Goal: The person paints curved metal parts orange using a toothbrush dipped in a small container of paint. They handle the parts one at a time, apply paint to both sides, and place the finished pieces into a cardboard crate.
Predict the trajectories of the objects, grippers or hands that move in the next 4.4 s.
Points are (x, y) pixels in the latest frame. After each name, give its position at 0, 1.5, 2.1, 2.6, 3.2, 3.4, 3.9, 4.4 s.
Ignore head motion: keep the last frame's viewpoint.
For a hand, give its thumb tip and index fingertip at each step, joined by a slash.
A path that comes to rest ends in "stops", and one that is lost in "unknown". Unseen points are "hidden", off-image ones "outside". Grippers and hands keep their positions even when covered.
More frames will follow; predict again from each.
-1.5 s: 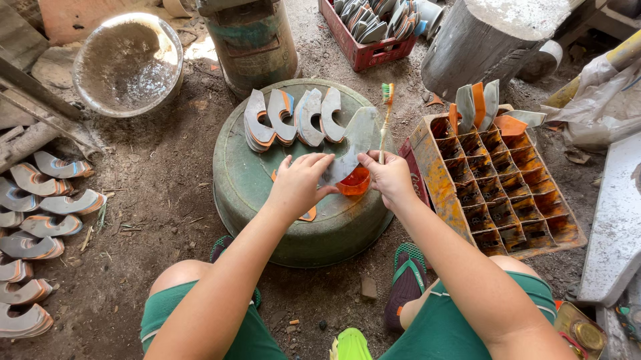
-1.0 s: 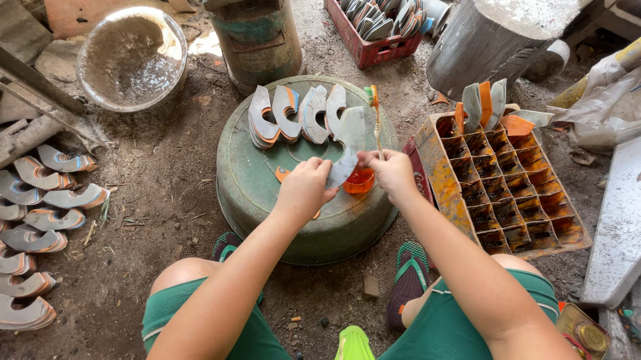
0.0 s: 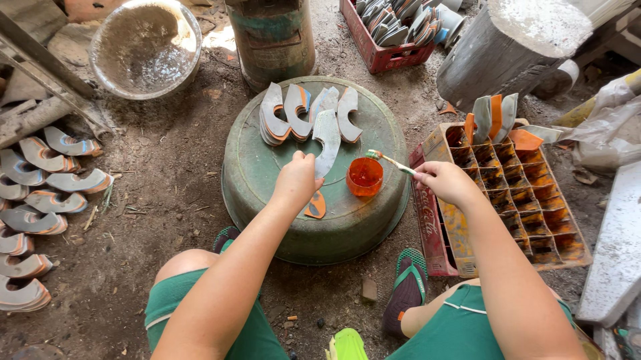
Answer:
green and white toothbrush: (397, 164) (392, 157) (408, 145) (406, 149) (414, 137) (390, 138) (395, 116) (408, 108)
grey curved metal part: (327, 143) (363, 154) (367, 156) (361, 151) (363, 149) (343, 135) (353, 118) (360, 131)
left hand: (321, 182)/(310, 167) (336, 190)/(338, 166) (337, 192)/(338, 166) (333, 186)/(334, 160) (333, 187)/(334, 160) (337, 172)/(326, 147) (360, 170)/(341, 137) (329, 163)/(339, 121)
right hand: (415, 177)/(413, 180) (415, 167)/(413, 162) (423, 162)/(424, 155) (422, 163)/(423, 159) (427, 156)/(426, 150) (402, 160)/(405, 148) (364, 149)/(386, 127) (384, 154)/(400, 119)

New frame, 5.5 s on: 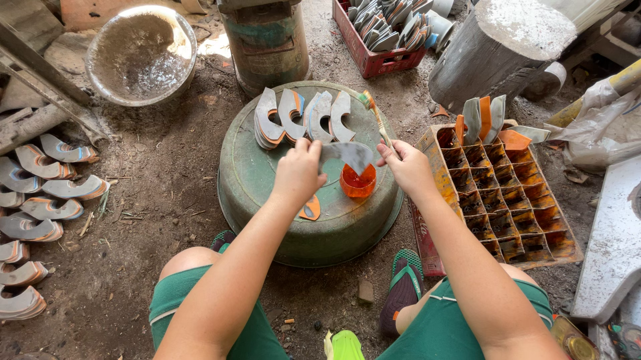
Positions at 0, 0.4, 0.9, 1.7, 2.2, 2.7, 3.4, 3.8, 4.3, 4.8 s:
green and white toothbrush: (381, 128) (372, 177) (386, 172) (381, 182) (386, 172) (384, 177) (357, 166) (357, 165) (348, 164) (349, 164)
grey curved metal part: (346, 153) (323, 159) (324, 155) (327, 151) (324, 148) (323, 146) (333, 151) (329, 149) (323, 146) (323, 146)
left hand: (323, 178)/(317, 144) (315, 190)/(294, 171) (319, 187)/(298, 170) (323, 183)/(301, 165) (321, 180)/(301, 167) (322, 178)/(301, 167) (329, 186)/(311, 173) (324, 183)/(306, 170) (321, 178)/(302, 168) (320, 177)/(300, 164)
right hand: (377, 150)/(378, 145) (384, 174)/(381, 175) (397, 181)/(400, 176) (393, 194)/(393, 187) (396, 191)/(396, 184) (394, 190)/(388, 190) (365, 183)/(369, 177) (361, 184)/(364, 179) stops

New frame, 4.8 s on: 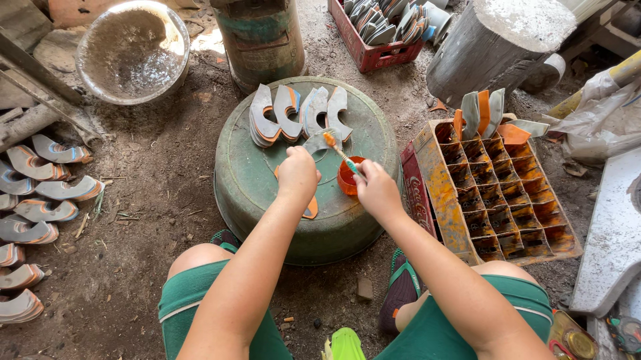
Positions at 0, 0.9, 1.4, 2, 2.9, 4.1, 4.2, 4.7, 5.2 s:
green and white toothbrush: (346, 159) (333, 169) (333, 164) (349, 154) (349, 157) (334, 168) (353, 157) (378, 159) (374, 163)
grey curved metal part: (319, 142) (325, 140) (318, 135) (321, 138) (318, 131) (320, 143) (314, 145) (306, 168) (317, 197)
left hand: (316, 173)/(296, 160) (317, 175)/(298, 159) (312, 170)/(289, 154) (315, 170)/(294, 156) (313, 166)/(292, 149) (312, 176)/(292, 160) (311, 175)/(292, 161) (309, 166)/(300, 175) (302, 193)/(330, 198)
right hand: (357, 175)/(361, 170) (344, 184)/(346, 178) (346, 179)/(350, 173) (356, 170)/(361, 165) (362, 173)/(365, 165) (353, 180)/(356, 175) (364, 176)/(367, 171) (392, 162)/(391, 161) (389, 166)/(389, 168)

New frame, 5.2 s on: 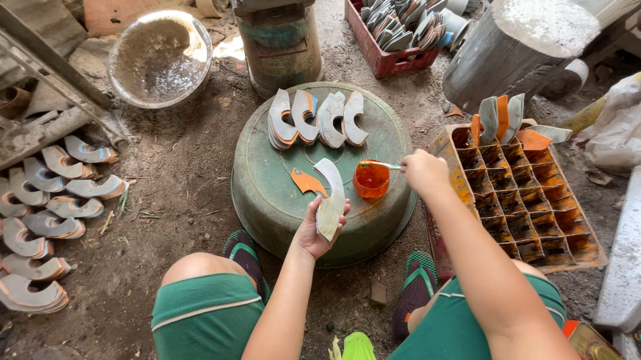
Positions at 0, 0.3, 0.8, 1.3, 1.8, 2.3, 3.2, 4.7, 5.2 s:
green and white toothbrush: (390, 166) (405, 167) (392, 179) (388, 192) (396, 172) (403, 174) (392, 178) (381, 195) (395, 167)
grey curved metal part: (333, 198) (338, 201) (352, 204) (345, 203) (356, 211) (365, 213) (358, 212) (347, 205) (356, 211)
left hand: (318, 194)/(345, 200) (322, 195)/(352, 202) (333, 198)/(366, 210) (325, 196)/(360, 207) (338, 203)/(370, 217) (344, 208)/(373, 214) (341, 203)/(371, 216) (326, 198)/(357, 205) (337, 202)/(362, 208)
right hand: (405, 169)/(405, 171) (423, 179)/(417, 178) (410, 187)/(404, 180) (411, 189)/(404, 184) (419, 175)/(409, 171) (422, 174)/(415, 170) (419, 174)/(409, 170) (405, 189)/(397, 185) (422, 169)/(414, 165)

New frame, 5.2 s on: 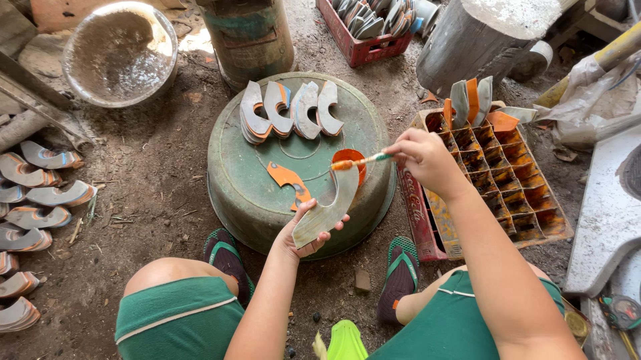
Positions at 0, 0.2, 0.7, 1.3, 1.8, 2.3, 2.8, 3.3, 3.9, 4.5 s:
green and white toothbrush: (368, 160) (368, 168) (351, 184) (366, 164) (366, 165) (359, 173) stops
grey curved metal part: (334, 207) (332, 202) (319, 198) (310, 167) (373, 111) (446, 96) (448, 98) (451, 104) (455, 96) (461, 92)
left hand: (313, 199)/(340, 203) (310, 196)/(339, 201) (299, 193)/(334, 199) (315, 195)/(295, 186) (347, 107)/(379, 58) (418, 90)/(455, 78) (429, 98)/(458, 107) (433, 101)/(459, 115) (433, 101)/(461, 63) (442, 79)/(448, 73)
right hand: (394, 160)/(386, 157) (392, 163)/(386, 160) (377, 183)/(368, 178) (376, 170)/(384, 167) (374, 163)/(373, 156) (461, 185)/(455, 167) (476, 170)/(470, 158) (464, 95)/(469, 94) (466, 99)/(472, 98) (475, 105)/(480, 104)

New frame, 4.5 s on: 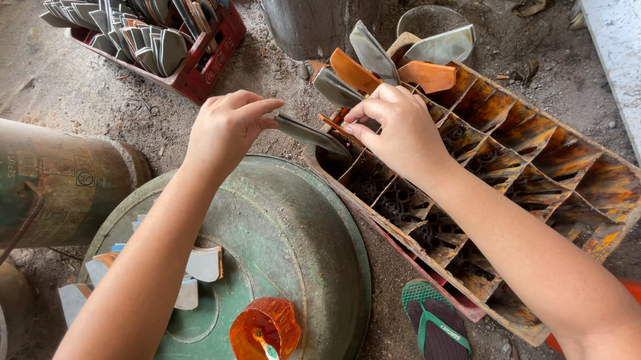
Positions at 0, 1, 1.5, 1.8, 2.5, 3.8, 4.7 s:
green and white toothbrush: (268, 349) (268, 349) (268, 349) (268, 349) (268, 349) (411, 285) (358, 264)
grey curved metal part: (311, 136) (317, 126) (317, 123) (319, 123) (319, 122) (615, 138) (615, 138)
orange curved metal part: hidden hidden hidden hidden hidden (303, 278) (228, 356)
left hand: (276, 123)/(277, 108) (287, 115)/(290, 94) (286, 108)/(288, 96) (293, 111)/(284, 85) (283, 111)/(282, 92) (282, 264)/(271, 254) outside/(273, 323)
right hand: (347, 132)/(354, 123) (353, 137)/(357, 130) (355, 139)/(360, 131) (356, 141)/(360, 134) (356, 144)/(360, 137) (373, 289)/(391, 262) (373, 292)/(376, 272)

